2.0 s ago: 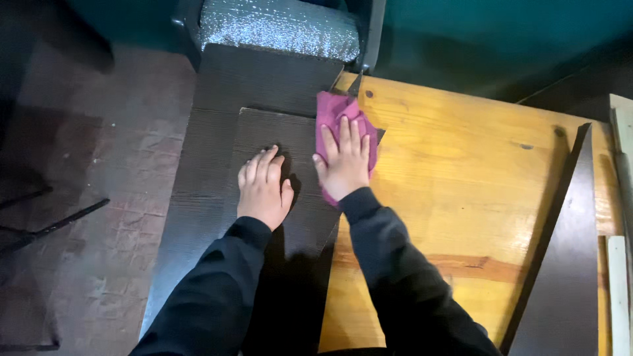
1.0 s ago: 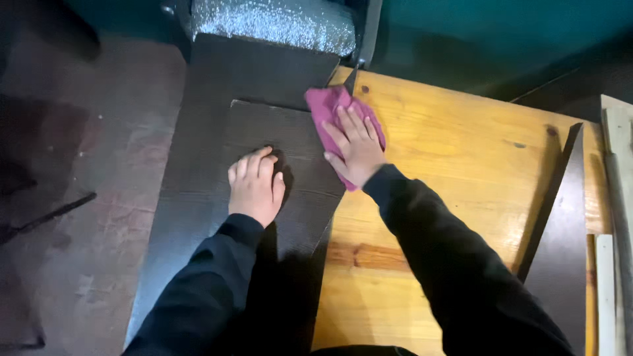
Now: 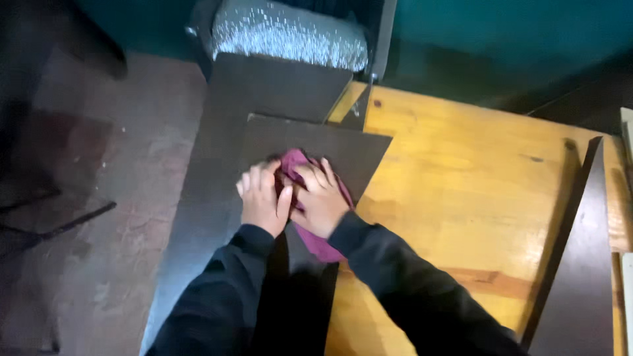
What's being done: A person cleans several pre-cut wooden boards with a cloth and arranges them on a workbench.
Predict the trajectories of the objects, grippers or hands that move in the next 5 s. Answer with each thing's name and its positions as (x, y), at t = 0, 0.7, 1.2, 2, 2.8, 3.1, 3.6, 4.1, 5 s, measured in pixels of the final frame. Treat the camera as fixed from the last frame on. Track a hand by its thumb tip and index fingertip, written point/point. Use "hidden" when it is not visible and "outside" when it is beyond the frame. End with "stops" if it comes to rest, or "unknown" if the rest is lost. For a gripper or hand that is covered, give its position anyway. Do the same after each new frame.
pink cloth: (315, 203) (298, 162) (298, 164) (276, 148) (264, 197) (300, 168) (289, 194) (296, 210) (272, 240)
left hand: (289, 188)/(279, 163) (255, 276)/(262, 270) (263, 281)/(264, 275) (265, 272)/(266, 267) (261, 272)/(264, 269) (263, 270)/(265, 272) (264, 270)/(266, 272) (262, 273)/(265, 278) outside
right hand: (289, 207)/(286, 184) (275, 162)/(287, 127) (282, 170)/(272, 136) (255, 152)/(253, 119) (247, 201)/(234, 178) (284, 172)/(280, 149) (285, 200)/(275, 185) (296, 215)/(286, 200) (263, 250)/(254, 228)

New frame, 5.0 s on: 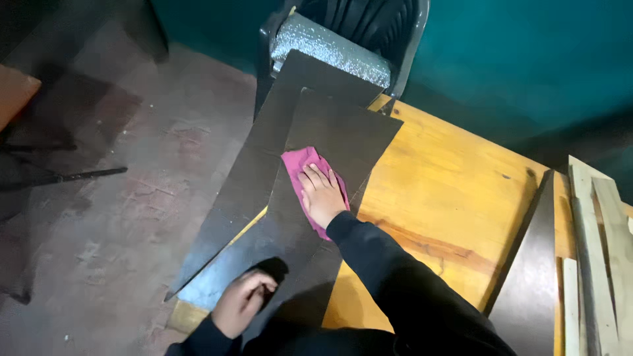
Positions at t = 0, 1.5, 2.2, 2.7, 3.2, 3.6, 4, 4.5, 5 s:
pink cloth: (312, 186) (293, 232) (307, 223) (292, 248) (266, 290) (250, 322) (246, 337) outside outside
left hand: (260, 289)/(274, 288) (241, 344)/(247, 336) outside/(246, 348) outside outside outside outside outside outside
right hand: (304, 192)/(299, 174) (305, 253)/(285, 242) (309, 238)/(292, 224) (298, 275)/(276, 263) (276, 325)/(251, 320) outside outside outside/(286, 342) outside

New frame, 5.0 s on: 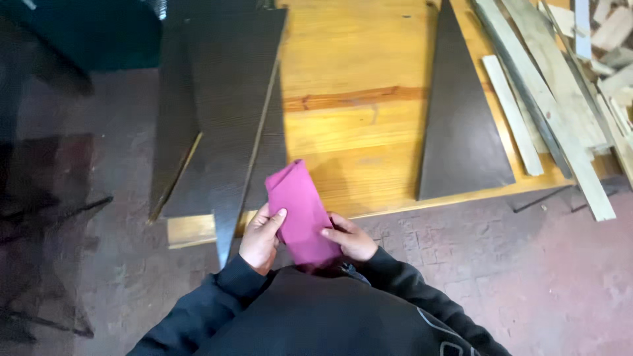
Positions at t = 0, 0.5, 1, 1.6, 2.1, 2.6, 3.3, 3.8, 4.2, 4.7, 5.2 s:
pink cloth: (302, 215) (413, 188) (481, 177) (502, 155) (540, 143) (533, 148) stops
dark tapered wooden board: (235, 87) (235, 87) (235, 87) (235, 87) (235, 87) (235, 87) (235, 87) (243, 96) (246, 96) (309, 54) (385, 50)
left hand: (283, 211)/(284, 201) (433, 183)/(429, 170) (490, 173)/(481, 157) (459, 164)/(460, 166) (392, 175)/(397, 175) (293, 195)/(297, 189) (232, 213)/(219, 203) (231, 196)/(225, 200) (230, 198)/(231, 198) (280, 168)/(278, 166) (369, 154)/(362, 150)
right hand: (318, 232)/(314, 214) (445, 188)/(441, 175) (530, 173)/(525, 166) (537, 153)/(546, 140) (530, 123)/(538, 112) (411, 139)/(403, 137) (283, 156)/(276, 161) (251, 124)/(254, 128) (265, 136)/(267, 131) (318, 109)/(317, 103) (396, 97)/(392, 95)

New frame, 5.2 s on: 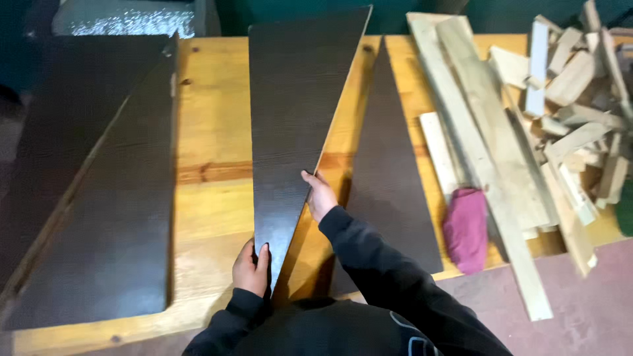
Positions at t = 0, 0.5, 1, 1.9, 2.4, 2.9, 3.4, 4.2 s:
pink cloth: (467, 229) (467, 229) (467, 229) (467, 229) (467, 229) (460, 221) (457, 229) (379, 249)
dark tapered wooden board: (295, 117) (325, 124) (330, 128) (335, 124) (331, 126) (332, 125) (336, 114) (336, 114)
left hand: (264, 246)/(261, 237) (303, 224)/(290, 222) (307, 215)/(302, 213) (313, 195)/(298, 187) (330, 188)/(308, 167) (329, 193)/(309, 171) (379, 227)/(380, 207) (376, 248)/(370, 236)
right hand: (304, 174)/(304, 167) (332, 155)/(345, 157) (344, 152)/(349, 160) (419, 195)/(428, 181) (416, 201)/(426, 186) (454, 218)/(458, 206) (465, 229)/(471, 224) (389, 247)/(380, 223)

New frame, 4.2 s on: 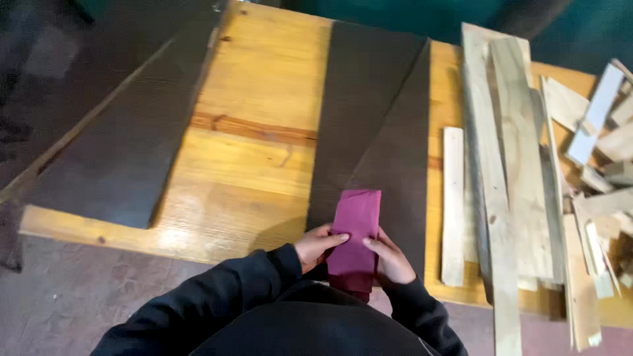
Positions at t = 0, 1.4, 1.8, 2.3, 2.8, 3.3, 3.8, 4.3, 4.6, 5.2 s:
pink cloth: (355, 240) (212, 200) (203, 178) (163, 83) (181, 75) (207, 54) (225, 38) stops
dark triangular wooden board: (129, 148) (182, 158) (193, 159) (224, 174) stops
left hand: (350, 236)/(351, 226) (147, 178)/(153, 152) (160, 197)/(166, 168) (159, 139)/(159, 112) (183, 111)/(182, 89) (174, 75)/(173, 56) (186, 74)/(189, 56) (186, 74)/(187, 58) stops
right hand: (360, 236)/(363, 214) (220, 190)/(224, 189) (203, 168)/(209, 168) (166, 118)/(166, 88) (182, 105)/(169, 68) (190, 66)/(193, 40) (208, 45)/(212, 24) (207, 48)/(218, 23) (209, 41)/(223, 19) (208, 48)/(219, 22)

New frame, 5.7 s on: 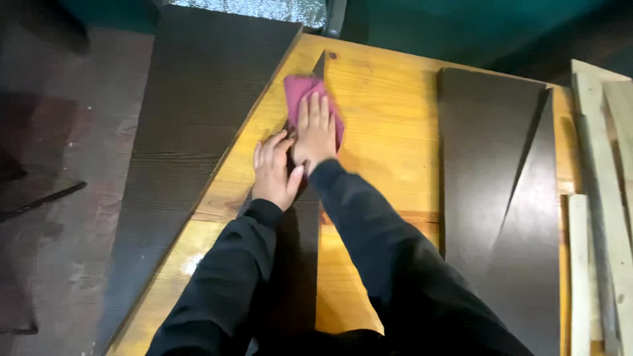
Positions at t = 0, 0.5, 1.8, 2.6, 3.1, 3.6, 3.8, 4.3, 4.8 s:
pink cloth: (313, 111) (303, 131) (285, 203) (266, 198) (292, 145) (269, 191) (291, 131) (286, 153) (281, 158)
left hand: (303, 167)/(292, 141) (297, 169)/(287, 150) (243, 235)/(240, 221) (251, 236)/(254, 231) (248, 236)/(250, 236) (249, 238)/(252, 237) (248, 238)/(252, 240) (251, 241)/(252, 245) (256, 247)/(250, 249)
right hand: (294, 135)/(304, 99) (288, 150)/(292, 119) (274, 225)/(270, 190) (270, 226)/(252, 199) (275, 164)/(280, 130) (284, 222)/(261, 199) (288, 153)/(277, 124) (270, 172)/(271, 138) (262, 177)/(268, 142)

